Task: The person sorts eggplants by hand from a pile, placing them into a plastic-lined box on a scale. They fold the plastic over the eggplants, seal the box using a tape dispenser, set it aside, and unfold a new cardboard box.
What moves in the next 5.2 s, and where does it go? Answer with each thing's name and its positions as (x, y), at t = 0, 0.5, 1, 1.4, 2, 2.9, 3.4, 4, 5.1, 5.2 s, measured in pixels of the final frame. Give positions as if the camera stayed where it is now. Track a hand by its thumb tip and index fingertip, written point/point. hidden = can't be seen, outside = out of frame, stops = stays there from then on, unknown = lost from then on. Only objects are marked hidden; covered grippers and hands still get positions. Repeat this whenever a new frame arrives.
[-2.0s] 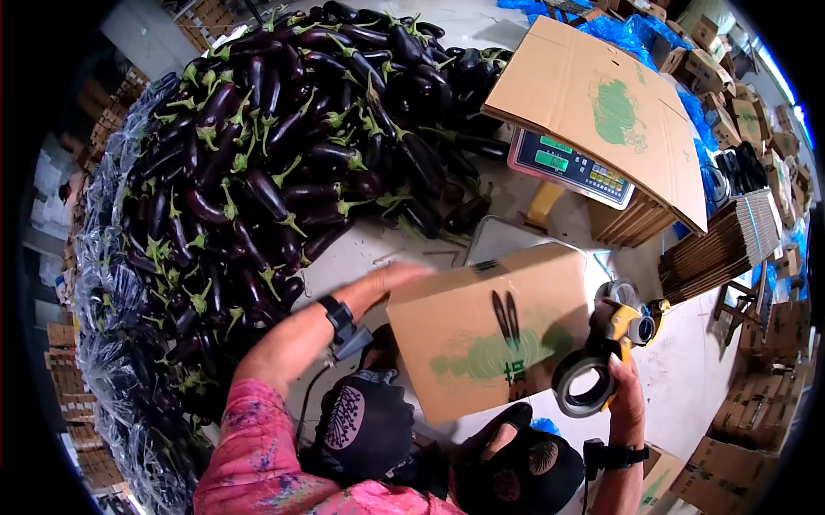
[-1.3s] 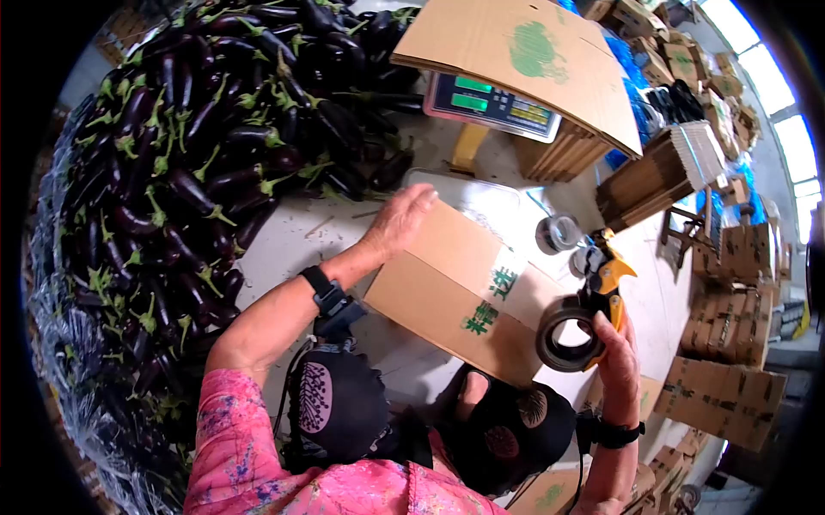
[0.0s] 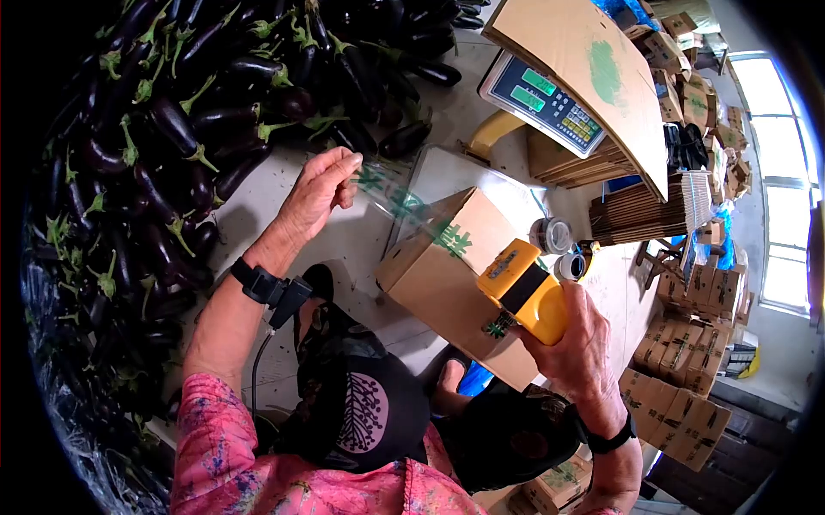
taped cardboard box with green print: (458, 283) (458, 283) (458, 283) (458, 283) (460, 296) (510, 307) (503, 305) (490, 296) (463, 296) (451, 293)
yellow tape dispenser: (526, 291) (504, 280) (507, 286) (515, 290) (499, 284) (556, 359) (528, 345) (519, 348) (545, 326) (545, 326)
left hand: (357, 158)/(352, 171) (367, 180)/(359, 190) (408, 230)/(406, 227) (427, 211)/(426, 200) (491, 203)/(486, 186) (491, 196)/(476, 179) (491, 194)/(473, 179) (491, 194)/(474, 178) (399, 266)/(407, 248) (327, 285)/(341, 274)
right hand: (522, 329)/(557, 291) (496, 312)/(532, 278) (495, 314)/(526, 276) (493, 309)/(524, 272) (507, 318)/(531, 276) (566, 380)/(588, 362) (528, 356)/(550, 341) (539, 365)/(547, 359) (535, 294)/(520, 278) (523, 291)/(509, 280)

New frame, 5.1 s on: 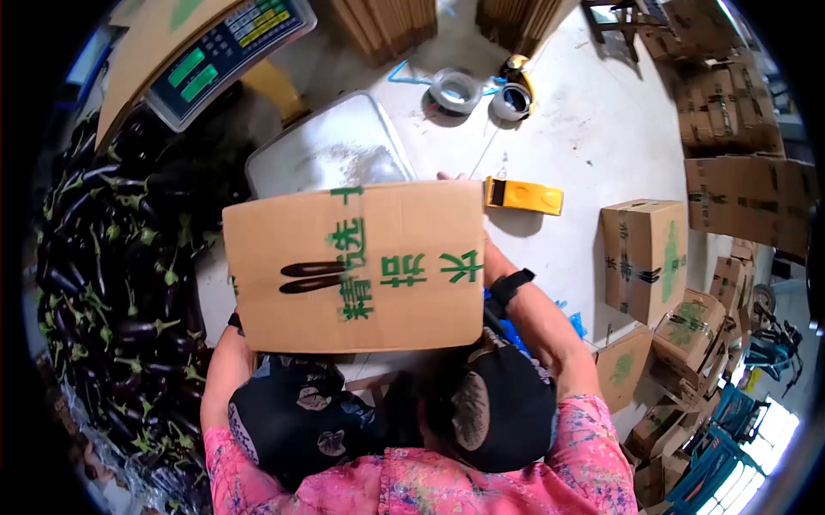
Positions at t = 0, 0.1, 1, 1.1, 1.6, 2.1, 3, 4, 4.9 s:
taped cardboard box with green print: (355, 267) (355, 266) (725, 284) (721, 291) (705, 297) stops
foldable cardboard box with green blotch: (155, 39) (155, 39) (155, 39) (155, 39) (155, 39) hidden hidden (585, 297) (687, 229)
flat cardboard box with green print: hidden hidden hidden hidden hidden (234, 31) (207, 379) (504, 244) hidden
left hand: (268, 301)/(271, 275) (255, 348)/(262, 329) (706, 219)/(683, 218) (725, 248)/(699, 231) (630, 214)/(626, 196) outside unknown
right hand: (448, 188)/(428, 180) (437, 194)/(426, 188) (707, 345)/(699, 319) (703, 348)/(692, 326) (637, 331)/(626, 332) (525, 280)/(516, 281) (516, 507)/outside (591, 370)/(607, 286) (691, 279)/(688, 268)

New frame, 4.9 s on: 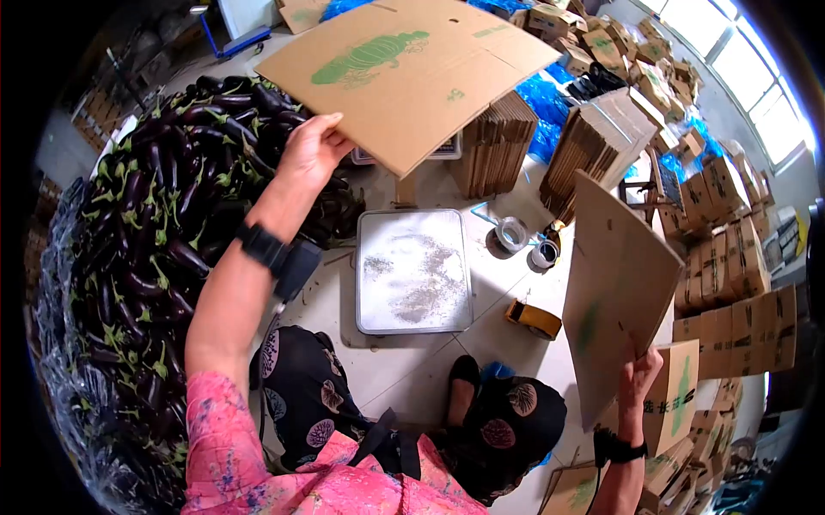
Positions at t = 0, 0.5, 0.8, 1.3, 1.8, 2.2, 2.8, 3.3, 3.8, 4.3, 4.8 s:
foldable cardboard box with green blotch: (619, 296) (470, 271) (441, 268) (431, 231) (426, 230) (443, 234) (425, 250) (457, 302) (439, 282) (451, 273) (454, 293)
small dark eggplant: hidden hidden hidden (260, 485) (279, 503) (272, 511) stops
plump oval eggplant: hidden (235, 477) (235, 477) (235, 477) (235, 477) (235, 477) (253, 421) (236, 397) stops
long eggplant with blemish: hidden hidden hidden (213, 392) (213, 392) (213, 392) (213, 392) (213, 392) (213, 392) (213, 392) (219, 419)
left hand: (335, 114)/(342, 110) (320, 235)/(328, 237) (273, 389)/(277, 388) (292, 477)/(273, 464) (297, 511)/(284, 508) (241, 479)/(247, 490) (246, 419)/(255, 412) (293, 359)/(297, 355) (241, 435)/(238, 433) (227, 404)/(221, 416) (243, 429)/(241, 425)
right hand: (631, 341)/(631, 338) (503, 288)/(504, 272) (438, 244)/(433, 229) (414, 202)/(416, 183) (407, 218)/(409, 196) (470, 245)/(472, 219) (441, 258)/(439, 230) (457, 313)/(481, 281) (436, 295)/(444, 290) (450, 305)/(461, 296) (443, 294)/(451, 290)

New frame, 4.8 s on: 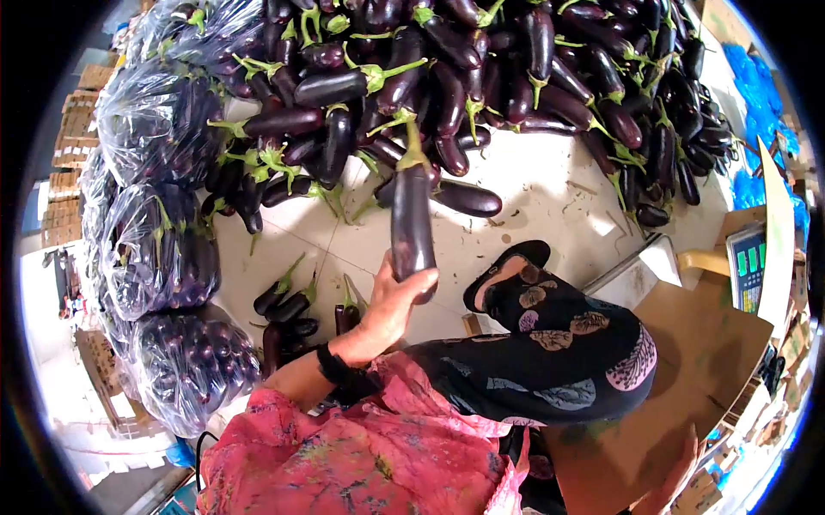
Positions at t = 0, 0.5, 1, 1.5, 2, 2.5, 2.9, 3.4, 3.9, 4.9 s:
foldable cardboard box with green blotch: (664, 393) (651, 393) (652, 397) (658, 390) (656, 397) (640, 397) (646, 390) stops
digital platform scale: (641, 270) (641, 270) (641, 270) (641, 270) (641, 270) (641, 270) (641, 270) (681, 312) (714, 353) (716, 320)
long eggplant with blemish: (412, 225) (473, 220) (466, 249) (306, 344) (306, 344) hidden hidden hidden hidden hidden
left hand: (431, 272)/(419, 252) (456, 277)/(436, 233) (424, 273)/(432, 250) (296, 277)/(293, 261) (444, 168)/(450, 161) (601, 265)/(605, 255) (611, 269)/(613, 250) (699, 277)/(697, 276) (758, 339)/(759, 328) (749, 353)/(752, 338)
right hand: (698, 432)/(691, 422) (685, 446)/(689, 433) (688, 445)/(701, 430) (692, 432)/(687, 424) (692, 435)/(695, 420) (685, 450)/(686, 432) (711, 425)/(705, 406) (735, 383)/(737, 386) (744, 378)/(745, 386) (757, 363)/(753, 366)

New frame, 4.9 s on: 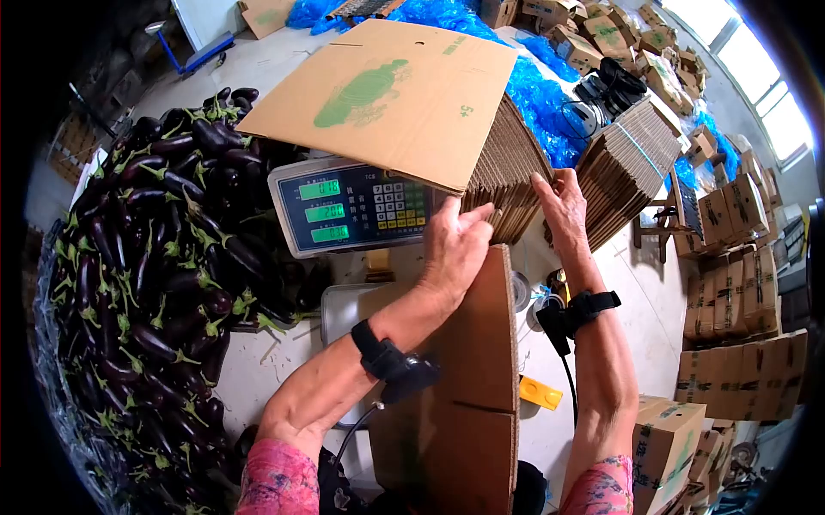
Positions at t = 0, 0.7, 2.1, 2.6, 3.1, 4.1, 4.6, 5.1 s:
digital platform scale: (361, 328) (382, 329) (358, 357) (340, 374) (334, 378) (313, 452) stops
stack of flattened cardboard boxes: (505, 167) (528, 168) (500, 221) (475, 245) (481, 234) (484, 235) (491, 244) (480, 304)
left hand: (478, 228)/(470, 200) (517, 229)/(511, 197) (343, 367)/(320, 342) (323, 395)/(315, 365) (317, 388)/(308, 368) (450, 235)/(423, 239) (435, 289)/(424, 286) (416, 363)/(411, 305)
right hand: (536, 176)/(548, 175) (548, 173)/(570, 173) (551, 231)/(558, 225) (525, 271)/(545, 251) (518, 259)/(536, 228) (458, 257)/(465, 225) (465, 259)/(461, 231) (525, 341)/(576, 299)

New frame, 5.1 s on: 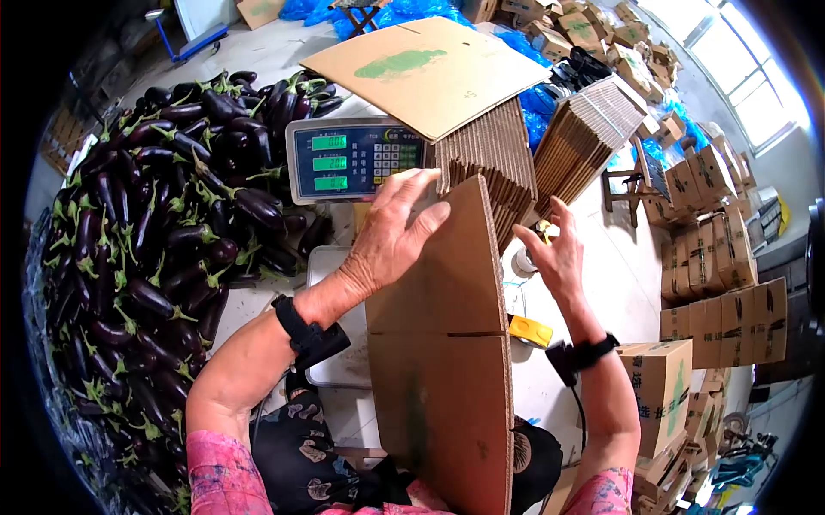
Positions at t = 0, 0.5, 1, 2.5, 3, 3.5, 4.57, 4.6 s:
foldable cardboard box with green blotch: (441, 341) (441, 341) (419, 364) (350, 347) (348, 337) (348, 343) stops
stack of flattened cardboard boxes: (487, 161) (486, 161) (481, 193) stops
left hand: (444, 208)/(435, 173) (518, 279)/(514, 218) (447, 273)/(431, 228) (242, 368)/(260, 339) (233, 332)/(213, 279) (203, 322)/(217, 284) (260, 287)/(263, 284) (261, 287)/(264, 285)
right hand: (519, 229)/(555, 199) (520, 201)/(532, 187) (425, 442)/(438, 386) (307, 359)/(274, 336) (322, 350)/(287, 324) (335, 427)/(339, 344) (541, 315)/(546, 295) (547, 318)/(551, 299)

